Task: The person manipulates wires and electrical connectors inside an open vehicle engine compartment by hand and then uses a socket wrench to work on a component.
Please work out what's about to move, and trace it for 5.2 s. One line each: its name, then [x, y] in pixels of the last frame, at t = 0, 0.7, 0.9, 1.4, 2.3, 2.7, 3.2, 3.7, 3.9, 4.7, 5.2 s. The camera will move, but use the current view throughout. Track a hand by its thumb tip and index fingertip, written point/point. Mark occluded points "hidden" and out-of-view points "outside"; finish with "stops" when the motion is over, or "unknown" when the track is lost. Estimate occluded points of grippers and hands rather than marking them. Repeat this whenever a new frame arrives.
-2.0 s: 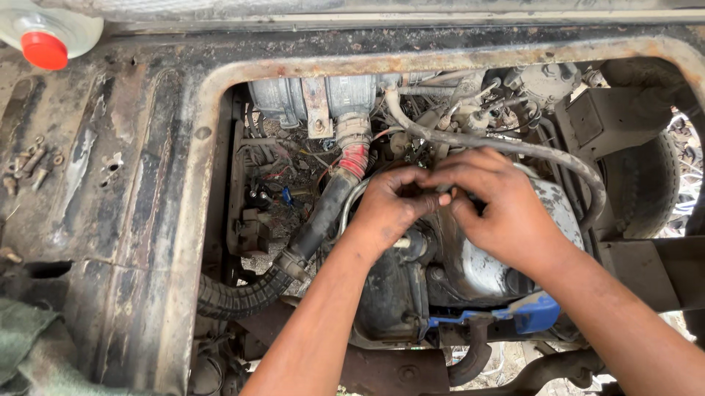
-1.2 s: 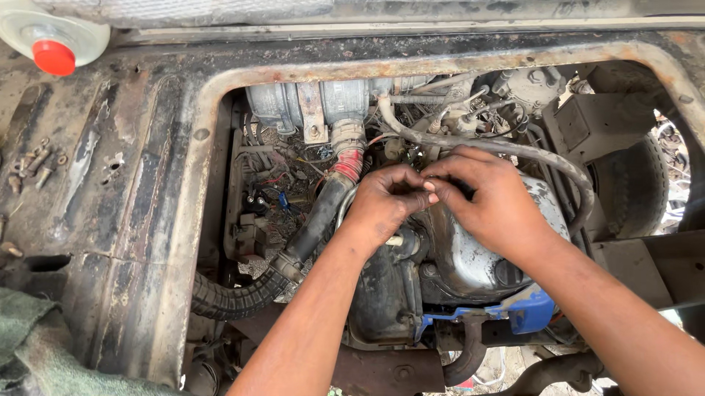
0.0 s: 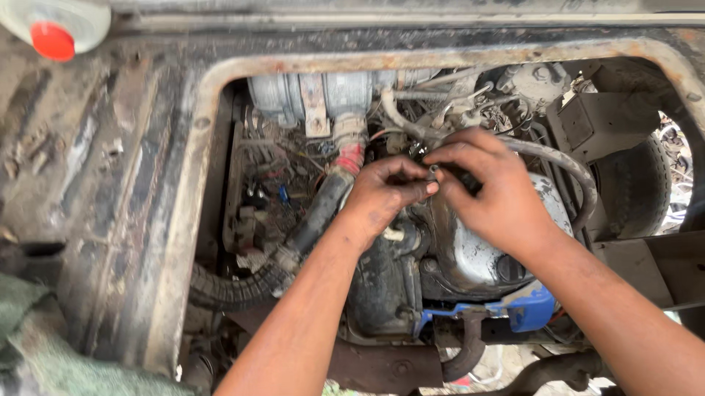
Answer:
small metal socket: [433, 171] [426, 175] [425, 176] [420, 178] [437, 166] [432, 175] [431, 173] stops
right hand: [443, 184]/[432, 161] [435, 187]/[426, 169] [438, 187]/[428, 171] [431, 186]/[423, 165] [433, 184]/[423, 164] [442, 180]/[421, 161] [434, 174]/[422, 154] [435, 177]/[431, 165] [439, 180]/[422, 158] [447, 172]/[423, 146] [435, 180]/[425, 156]

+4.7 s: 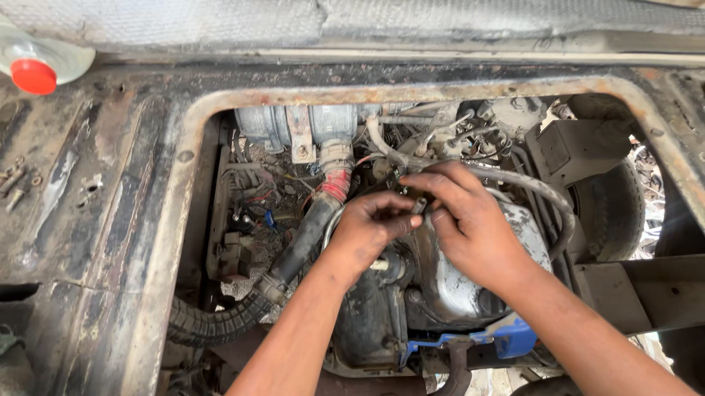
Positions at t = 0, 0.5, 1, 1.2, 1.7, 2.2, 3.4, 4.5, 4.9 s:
right hand: [434, 212]/[410, 187] [423, 219]/[413, 194] [422, 220]/[414, 199] [416, 216]/[424, 208] [422, 220]/[417, 205] [416, 218]/[423, 208] [426, 214]/[416, 199] [417, 222]/[421, 208] [439, 223]/[414, 212]

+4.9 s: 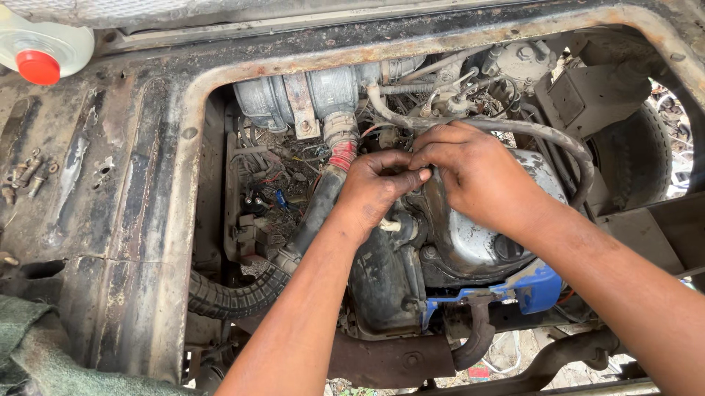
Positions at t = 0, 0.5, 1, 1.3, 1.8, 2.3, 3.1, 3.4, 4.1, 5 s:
small metal socket: hidden [422, 165] hidden hidden hidden hidden hidden hidden hidden [418, 146]
left hand: [425, 177]/[424, 168] [424, 183]/[419, 172] [437, 331]/[403, 339] outside outside outside [410, 274]/[394, 252] [414, 154]/[419, 128] [423, 165]/[418, 152] [416, 166]/[409, 159]
right hand: [442, 170]/[416, 161] [423, 174]/[417, 162] [417, 155]/[408, 141] [422, 141]/[411, 132] [419, 138]/[416, 129] [441, 147]/[433, 121] [456, 153]/[430, 133] [447, 154]/[440, 145] [432, 156]/[426, 147] [419, 156]/[422, 132]

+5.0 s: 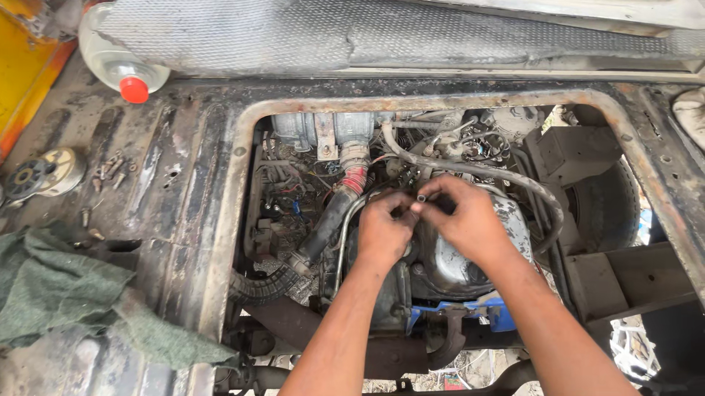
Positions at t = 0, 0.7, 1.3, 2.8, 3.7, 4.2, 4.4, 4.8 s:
right hand: [420, 208]/[424, 191] [420, 206]/[420, 194] [418, 207]/[416, 193] [418, 205]/[418, 193] [418, 207]/[414, 190] [418, 207]/[412, 193] [430, 206]/[411, 187] [416, 208]/[405, 193]

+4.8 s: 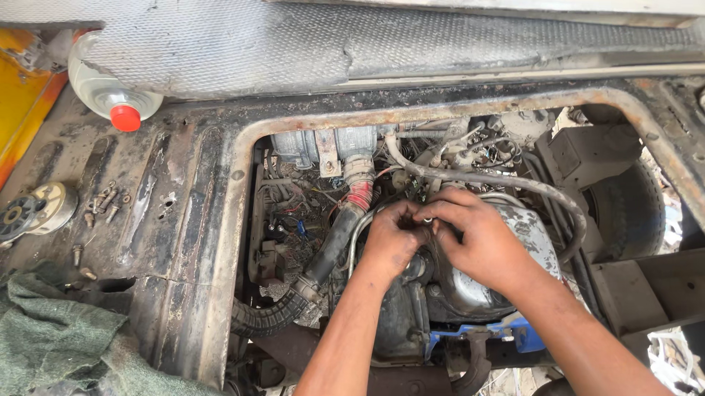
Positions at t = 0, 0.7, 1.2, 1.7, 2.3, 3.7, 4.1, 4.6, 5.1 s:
right hand: [431, 230]/[418, 214] [431, 226]/[426, 203] [434, 225]/[429, 202] [433, 228]/[421, 212] [439, 226]/[423, 211] [439, 224]/[434, 209] [436, 225]/[428, 208] stops

